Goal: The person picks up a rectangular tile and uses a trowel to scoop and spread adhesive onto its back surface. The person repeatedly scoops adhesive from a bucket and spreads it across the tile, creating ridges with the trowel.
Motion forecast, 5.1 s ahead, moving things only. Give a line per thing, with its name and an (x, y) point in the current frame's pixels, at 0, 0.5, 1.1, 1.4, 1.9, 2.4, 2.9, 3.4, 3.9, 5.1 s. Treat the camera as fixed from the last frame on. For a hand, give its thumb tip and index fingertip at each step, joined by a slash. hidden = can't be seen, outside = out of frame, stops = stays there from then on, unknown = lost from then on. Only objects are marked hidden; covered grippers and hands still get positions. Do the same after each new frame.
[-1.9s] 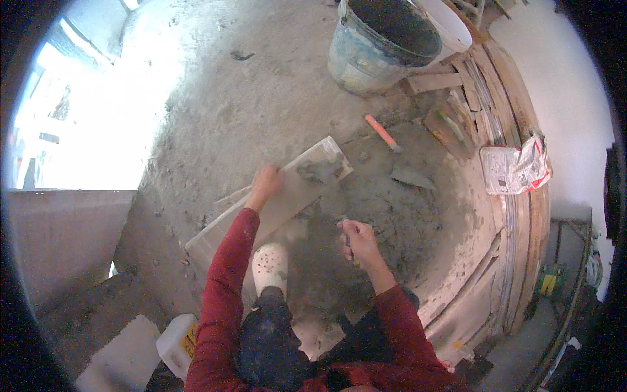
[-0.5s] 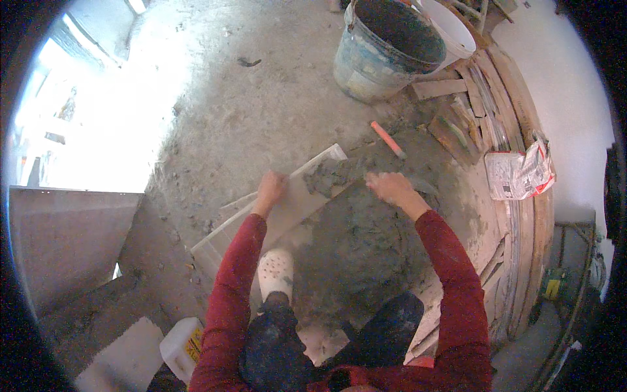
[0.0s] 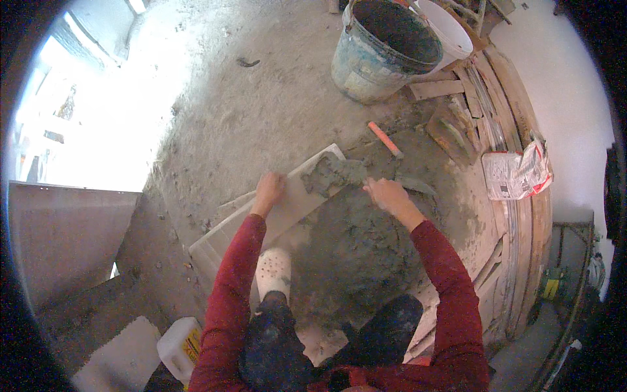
long rectangular beige tile: (277, 210) (280, 209) (285, 202) (289, 200) (285, 201) (281, 201) (285, 201) (288, 202) (278, 202) (277, 211)
pointed metal trowel: (350, 173) (347, 183) (333, 178) (328, 185) (320, 194) (297, 202) (299, 210) (417, 243) (389, 257) (301, 198)
left hand: (283, 179)/(281, 182) (288, 180)/(288, 179) (282, 178)/(282, 176) (289, 178)/(288, 175) (286, 180)/(284, 178) (287, 178)/(286, 179) (292, 172)/(292, 175) (283, 172)/(283, 172) (254, 182)/(251, 176) (202, 255)/(206, 257)
right hand: (365, 189)/(374, 191) (355, 200)/(352, 210) (332, 199)/(325, 208) (321, 202)/(318, 208) (313, 217)/(310, 222) (290, 224)/(286, 229) (293, 230)/(289, 235) (431, 266)/(434, 255) (406, 269)/(407, 265) (325, 230)/(331, 223)

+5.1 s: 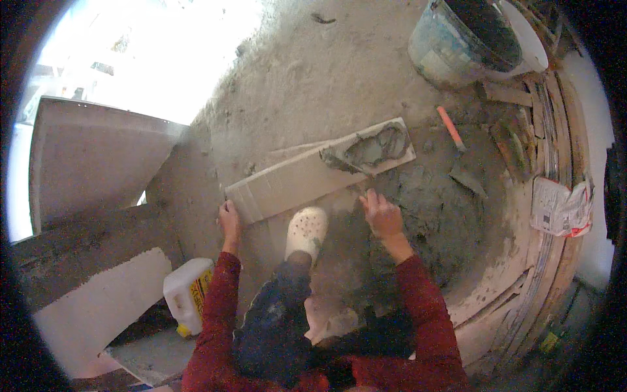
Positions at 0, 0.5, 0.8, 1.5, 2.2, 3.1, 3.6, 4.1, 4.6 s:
long rectangular beige tile: (315, 174) (315, 178) (313, 186) (325, 195) (323, 195) (329, 193) (329, 191) (327, 194) (316, 195)
pointed metal trowel: (346, 165) (357, 169) (357, 172) (363, 198) (362, 194) (381, 189) (389, 185) (377, 201) (366, 218)
left hand: (228, 203)/(232, 206) (222, 202)/(230, 205) (221, 224)/(227, 226) (239, 235)/(240, 239) (237, 239)/(241, 242) (243, 234)/(247, 237) (241, 234)/(246, 236) (240, 235)/(245, 243) (228, 235)/(236, 238)
right hand: (363, 204)/(371, 198) (370, 206)/(377, 196) (364, 206)/(371, 196) (374, 220)/(380, 224) (379, 211)/(383, 223) (394, 206)/(400, 210) (401, 210)/(403, 210) (387, 225)/(390, 224) (379, 244)/(386, 246)

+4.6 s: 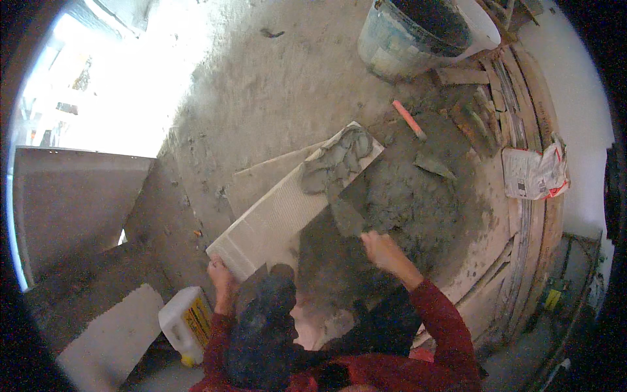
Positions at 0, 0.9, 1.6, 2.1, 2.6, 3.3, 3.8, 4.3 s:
pointed metal trowel: (346, 218) (348, 192) (360, 184) (329, 186) (331, 221) (333, 196) (335, 193) (335, 203)
left hand: (216, 254)/(224, 256) (193, 246)/(211, 238) (212, 246)/(225, 246) (230, 254)/(243, 253) (226, 257)/(241, 251) (229, 254)/(244, 257) (231, 253)/(244, 253) (229, 254)/(241, 251)
right hand: (362, 240)/(370, 241) (335, 226)/(338, 221) (385, 204)/(392, 194) (353, 196)/(364, 209) (354, 230)/(358, 229) (352, 212)/(360, 212) (358, 213)/(369, 215) (354, 222)/(361, 222)

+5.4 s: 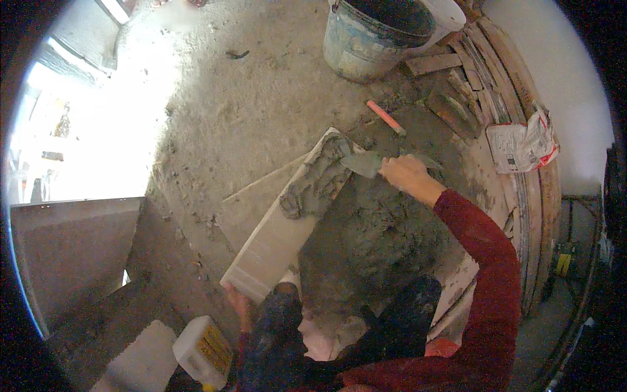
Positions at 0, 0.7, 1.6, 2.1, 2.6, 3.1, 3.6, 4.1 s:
long rectangular beige tile: (291, 216) (292, 213) (289, 213) (285, 210) stops
pointed metal trowel: (363, 164) (353, 153) (365, 168) (357, 173) (350, 198) (345, 189) (343, 215) (354, 189)
left hand: (225, 285)/(235, 276) (228, 279)/(235, 273) (219, 276)/(229, 271) (207, 275)/(221, 270) (202, 272)/(213, 272) (207, 274)/(221, 273) (200, 273)/(214, 269) (205, 276)/(219, 275)
right hand: (384, 170)/(390, 169) (370, 161)/(387, 173) (382, 183)/(389, 184) (372, 191)/(377, 193) (368, 216)/(372, 216) (362, 196)/(375, 208) (362, 235)/(366, 234) (370, 209)/(375, 213)

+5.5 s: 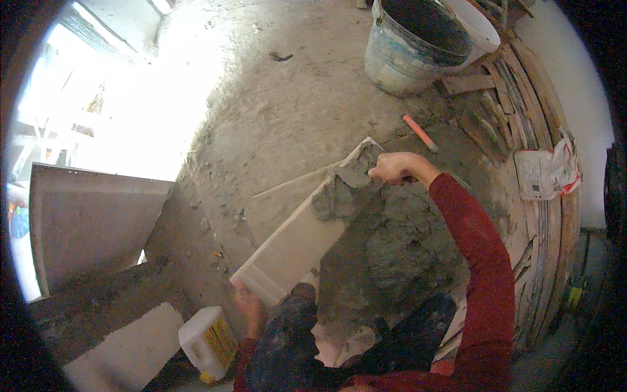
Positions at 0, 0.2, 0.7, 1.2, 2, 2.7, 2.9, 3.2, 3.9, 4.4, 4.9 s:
long rectangular beige tile: (310, 221) (311, 223) (315, 224) (310, 222) (303, 215) (303, 208) (302, 210) (306, 214) (308, 228) (309, 229) (314, 231)
pointed metal trowel: (354, 175) (339, 195) (348, 235) (352, 258) (354, 237) (453, 252) (433, 267) (434, 274) (328, 240) (335, 232) (345, 211)
left hand: (237, 281)/(250, 280) (238, 285)/(251, 282) (239, 284)/(250, 282) (229, 276)/(244, 279) (219, 273)/(230, 274) (220, 265)/(231, 268) (221, 265)/(232, 269) (226, 270)/(237, 274) (235, 276)/(248, 277) (238, 275)/(254, 276) (241, 274)/(257, 274)
right hand: (367, 172)/(390, 180) (357, 189)/(380, 192) (366, 255)/(379, 254) (366, 284)/(375, 284) (365, 267)/(368, 269) (461, 275)/(465, 273) (442, 276)/(444, 285) (444, 284)/(444, 290) (352, 271)/(355, 263) (360, 260)/(362, 253) (374, 235)/(377, 223)

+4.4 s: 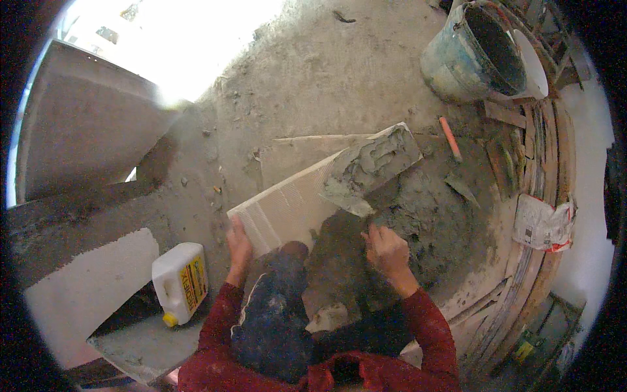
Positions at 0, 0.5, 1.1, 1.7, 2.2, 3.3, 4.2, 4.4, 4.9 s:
pointed metal trowel: (352, 202) (370, 185) (370, 182) (369, 184) (365, 190) (353, 222) (358, 209) (338, 215) (338, 219)
left hand: (236, 218)/(250, 223) (240, 217)/(254, 222) (241, 220)/(256, 226) (242, 224)/(256, 228) (243, 223)/(255, 229) (240, 227)/(255, 230) (242, 227)/(257, 232) (239, 226)/(255, 229) (239, 230)/(256, 235)
right hand: (368, 237)/(372, 231) (390, 217)/(397, 207) (392, 215)/(398, 207) (391, 218)/(400, 209) (388, 218)/(394, 207) (379, 229)/(385, 246) (373, 224)/(378, 231) (354, 230)/(351, 243) (352, 238)/(360, 240)

